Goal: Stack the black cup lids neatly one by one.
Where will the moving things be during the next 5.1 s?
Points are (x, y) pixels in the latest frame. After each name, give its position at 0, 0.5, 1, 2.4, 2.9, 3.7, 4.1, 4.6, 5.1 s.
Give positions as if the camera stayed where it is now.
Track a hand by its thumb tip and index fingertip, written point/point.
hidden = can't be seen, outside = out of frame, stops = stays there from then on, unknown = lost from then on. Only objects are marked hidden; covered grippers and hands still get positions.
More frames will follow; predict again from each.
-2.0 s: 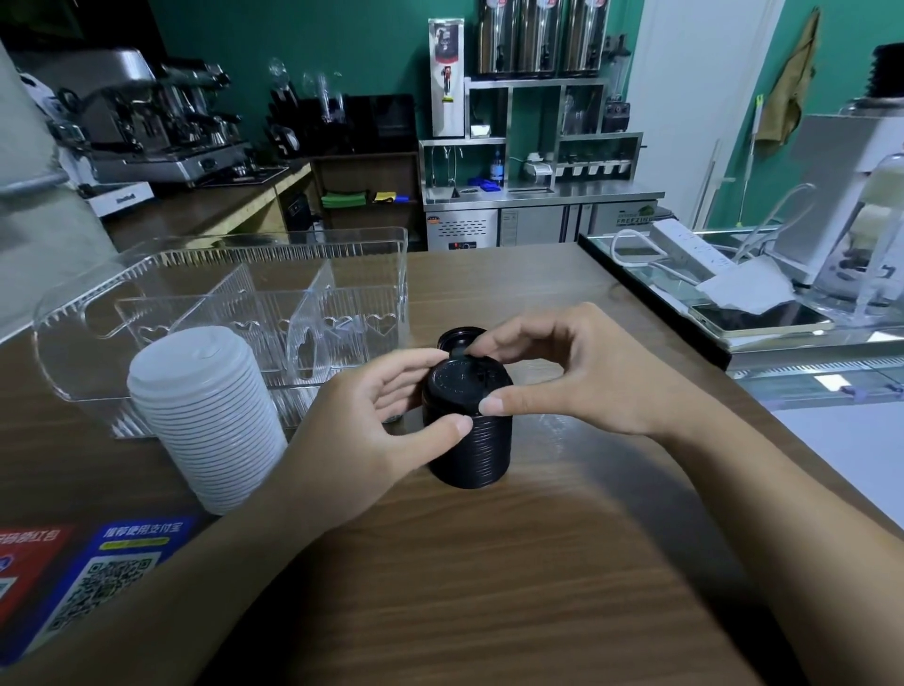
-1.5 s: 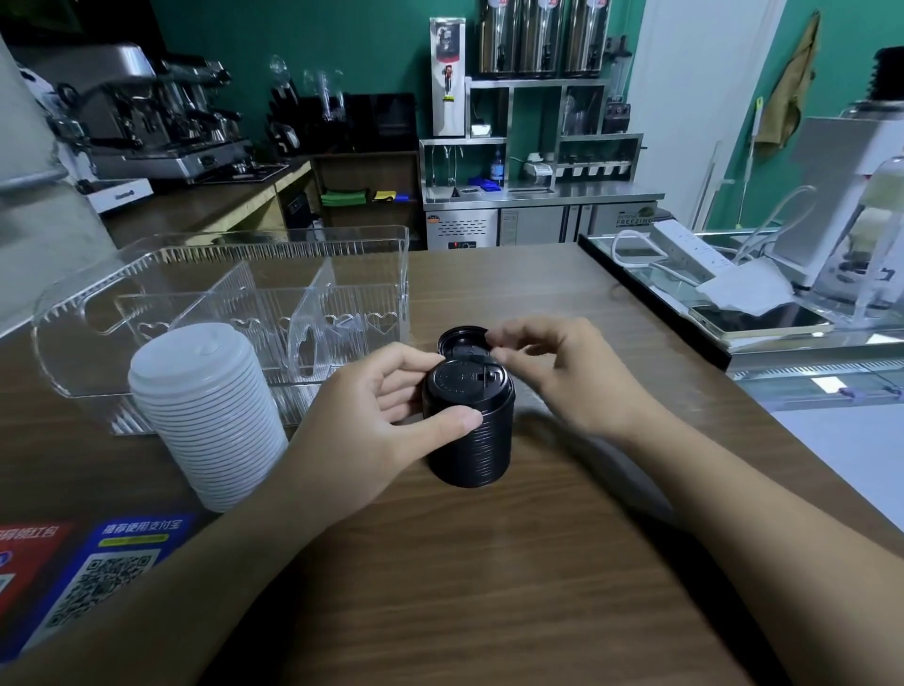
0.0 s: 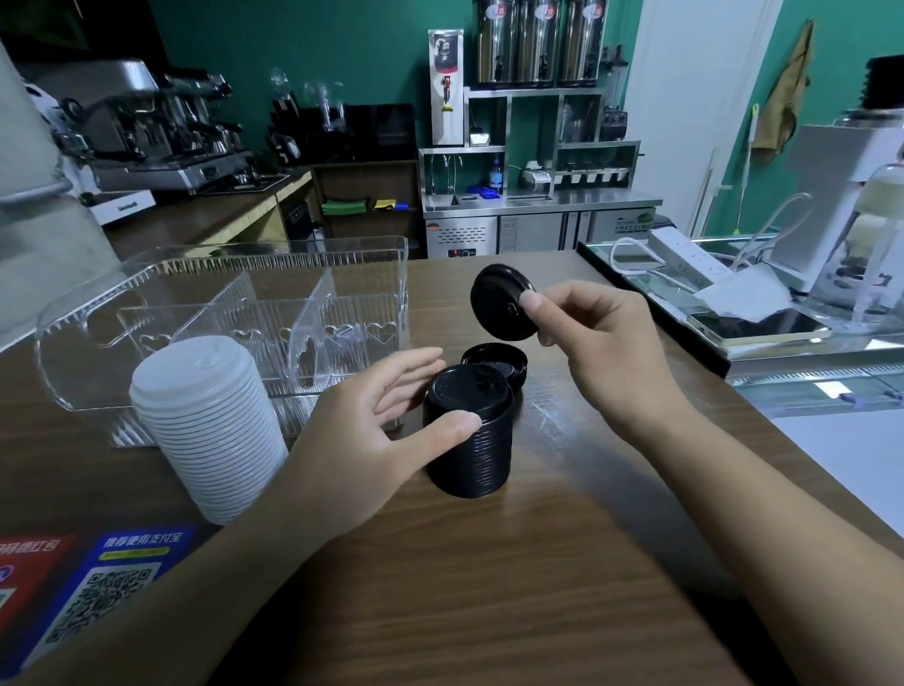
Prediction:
black cup lid: (504, 301) (447, 331) (453, 352) (466, 387) (468, 389) (468, 389) (468, 389) (468, 389) hidden
black cup lid: (494, 362) (494, 362) (494, 362) hidden (496, 355) (507, 360) (497, 299) (456, 338) (458, 353)
left hand: (469, 424)/(442, 346) (452, 404)/(412, 301) (459, 410)/(432, 323) (457, 441)/(444, 371) (461, 433)/(448, 368) (461, 432)/(448, 369) (467, 418)/(433, 336) (447, 403)/(411, 304) (440, 397)/(423, 328)
right hand: (529, 302)/(528, 330) (503, 328)/(496, 359) (480, 387)/(475, 311) (494, 379)/(485, 357) (506, 388)/(502, 378) (502, 382)/(513, 378) (519, 316)/(528, 334) (488, 366)/(484, 332) (482, 386)/(480, 309)

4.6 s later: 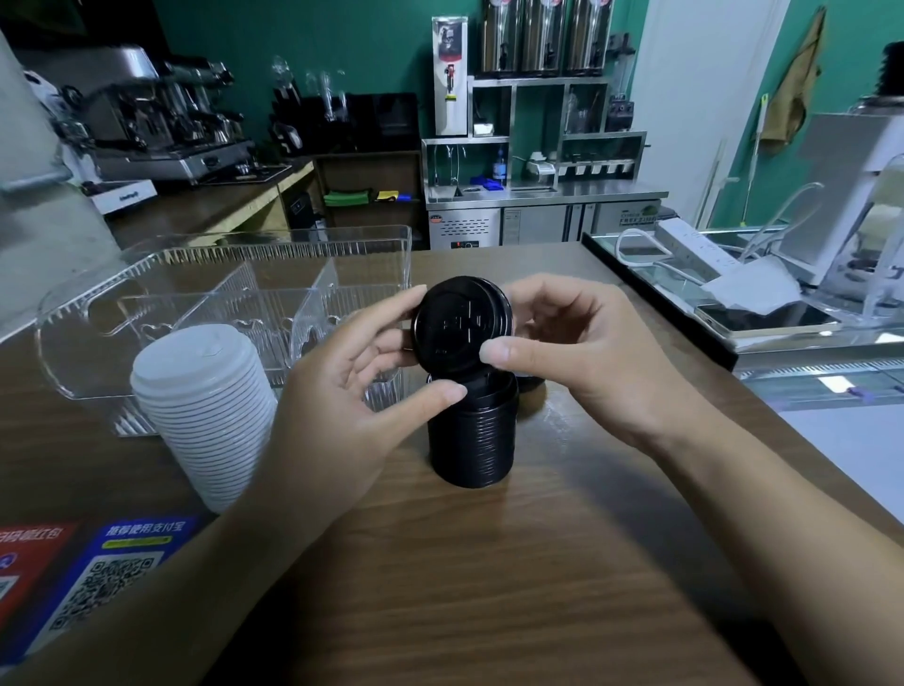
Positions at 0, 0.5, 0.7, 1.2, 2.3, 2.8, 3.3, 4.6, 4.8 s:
black cup lid: (462, 327) (464, 343) (469, 356) (470, 375) (467, 374) (467, 374) (467, 374) hidden hidden
black cup lid: (527, 380) (527, 380) (527, 380) (527, 380) (517, 358) (518, 360) (499, 294) (462, 346) (461, 355)
left hand: (452, 394)/(416, 293) (445, 387)/(428, 318) (451, 399)/(437, 338) (484, 452)/(468, 355) (479, 423)/(462, 337) (472, 425)/(461, 344) (478, 408)/(440, 306) (445, 385)/(437, 313) (456, 396)/(440, 317)
right hand: (494, 356)/(490, 322) (488, 376)/(485, 299) (492, 376)/(485, 314) (492, 396)/(480, 341) (518, 392)/(515, 376) (511, 398)/(526, 384) (530, 299)/(533, 315) (497, 363)/(494, 326) (488, 371)/(483, 324)

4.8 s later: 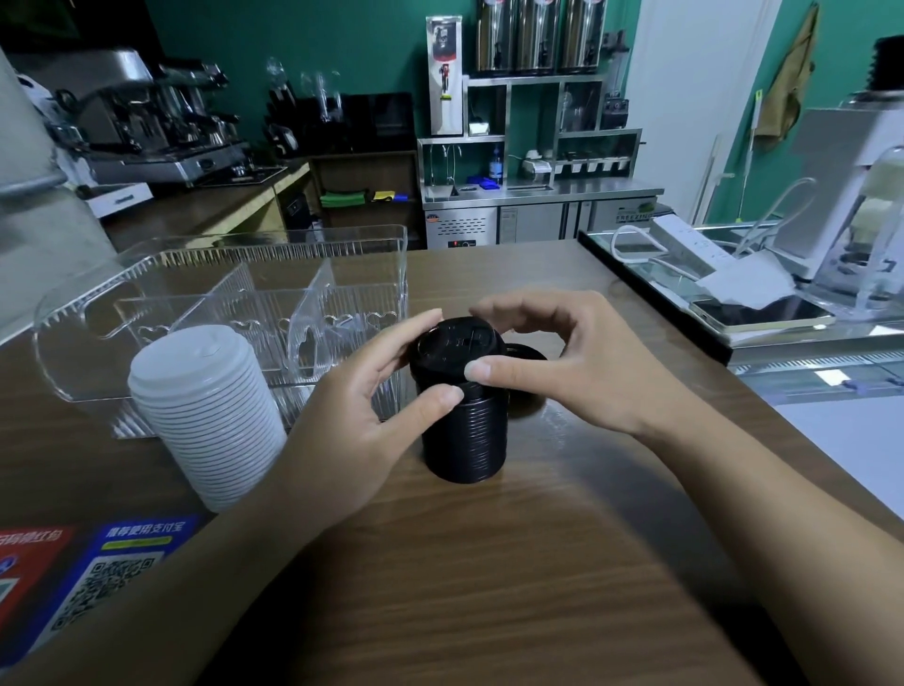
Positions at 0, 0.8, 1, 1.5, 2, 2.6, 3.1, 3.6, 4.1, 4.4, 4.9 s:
black cup lid: (521, 362) (521, 362) (521, 362) (520, 362) (517, 359) (514, 310) (474, 288) (460, 320) (460, 335) (463, 347) (460, 362)
left hand: (452, 393)/(436, 315) (456, 408)/(448, 346) (458, 418)/(445, 360) (455, 405)/(447, 354) (457, 402)/(455, 348) (460, 406)/(455, 343) (463, 393)/(422, 289) (448, 378)/(417, 288) (446, 385)/(430, 310) (450, 393)/(444, 329) (446, 403)/(441, 348)
right hand: (483, 368)/(479, 322) (502, 380)/(479, 346) (499, 386)/(475, 347) (514, 377)/(518, 360) (515, 390)/(522, 381) (526, 306)/(536, 326) (519, 300)/(513, 327) (488, 352)/(485, 269) (486, 359)/(478, 306) (489, 365)/(479, 328) (489, 383)/(475, 339)

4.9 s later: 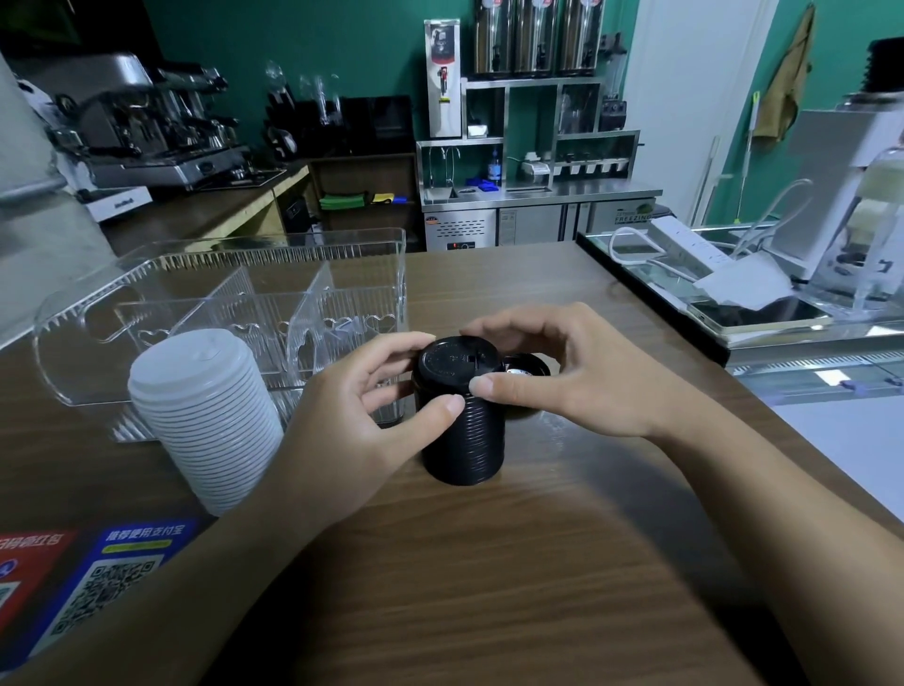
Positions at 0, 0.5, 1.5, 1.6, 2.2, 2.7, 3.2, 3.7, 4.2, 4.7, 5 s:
black cup lid: (523, 375) (523, 375) (520, 371) (517, 352) (439, 308) (412, 313) (433, 337) (456, 352) (459, 360) stops
left hand: (444, 406)/(439, 351) (454, 416)/(433, 361) (456, 401)/(432, 331) (456, 392)/(430, 327) (437, 366)/(404, 288) (435, 369)/(384, 284) (443, 391)/(407, 281) (451, 400)/(428, 310) (448, 397)/(443, 343) (448, 401)/(440, 349) (447, 410)/(431, 344)
right hand: (487, 386)/(473, 342) (492, 402)/(474, 345) (519, 379)/(521, 379) (520, 365)/(525, 365) (469, 352)/(469, 346) (463, 353)/(455, 334) (462, 377)/(465, 274) (475, 387)/(465, 314) (485, 393)/(477, 333) (484, 395)/(475, 337) (485, 398)/(475, 342)

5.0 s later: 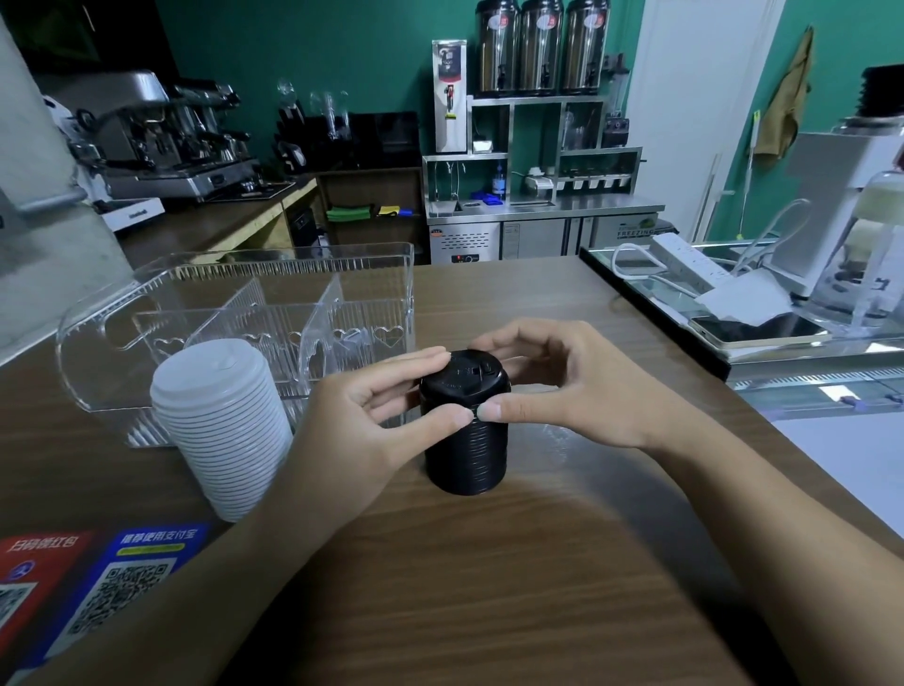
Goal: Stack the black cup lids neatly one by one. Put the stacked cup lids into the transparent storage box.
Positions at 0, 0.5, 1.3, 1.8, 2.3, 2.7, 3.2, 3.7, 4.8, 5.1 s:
stack of black cup lids: (466, 426) (461, 428) (373, 480) (364, 460) (369, 434) (370, 420) stops
stack of white cup lids: (223, 427) (223, 427) (223, 427) (223, 427) (223, 427) (223, 427) (224, 414) (271, 448) (121, 362) (116, 319)
black cup lid: (465, 378) (461, 376) (381, 414) (379, 425) (377, 421) (380, 420) hidden hidden hidden hidden
left hand: (455, 419)/(440, 356) (464, 443)/(434, 352) (387, 500)/(377, 455) (377, 530)/(363, 443) (370, 532)/(350, 447) (217, 549)/(220, 494) (191, 515)/(155, 442) (253, 505)/(225, 446) (108, 433)/(75, 382) (118, 371)/(86, 336)
right hand: (491, 408)/(482, 354) (485, 406)/(474, 372) (401, 450)/(387, 433) (411, 474)/(396, 436) (408, 489)/(415, 421) (410, 565)/(431, 565) (132, 400)/(169, 321) (188, 425)/(209, 338) (18, 280)/(56, 231) (41, 251)/(65, 210)

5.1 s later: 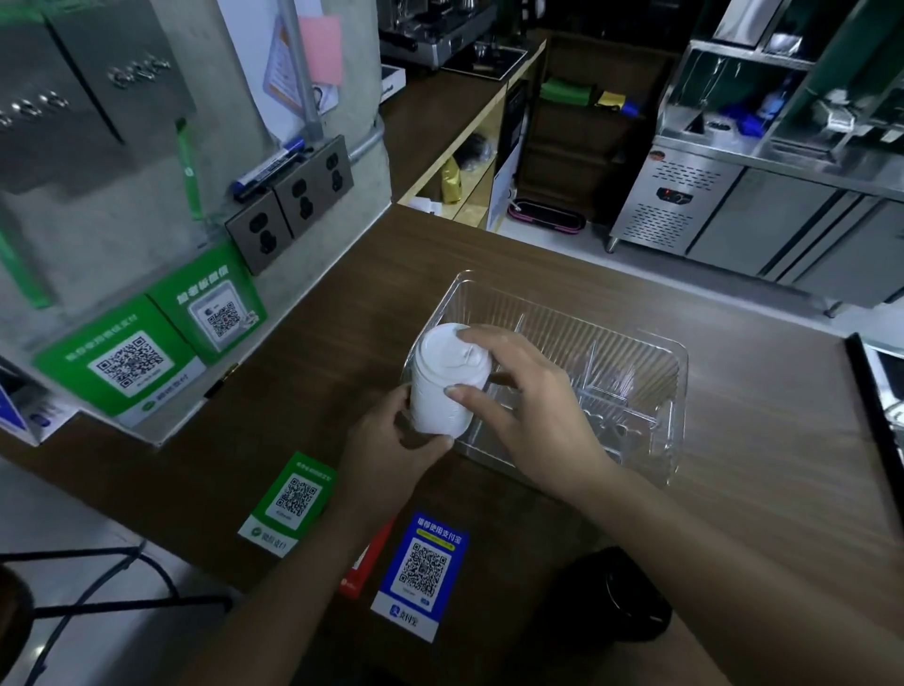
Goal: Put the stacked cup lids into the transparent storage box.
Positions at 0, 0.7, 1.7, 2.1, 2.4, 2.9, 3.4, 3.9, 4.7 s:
stack of black cup lids: (617, 595) (617, 595) (617, 595) (624, 608) (627, 609) (642, 606) (587, 546) (545, 425) (540, 414)
left hand: (452, 438)/(428, 388) (464, 418)/(430, 391) (513, 510)/(505, 483) (579, 646)/(572, 554) (604, 655)/(582, 577) (596, 637)/(593, 556) (551, 584)/(539, 518) (529, 472)/(513, 418) (529, 461)/(512, 437)
right hand: (456, 390)/(464, 336) (462, 386)/(474, 334) (547, 488)/(556, 439) (615, 617)/(626, 546) (642, 654)/(648, 560) (656, 652)/(680, 568) (603, 586)/(631, 516) (552, 449)/(576, 388) (542, 424)/(562, 373)

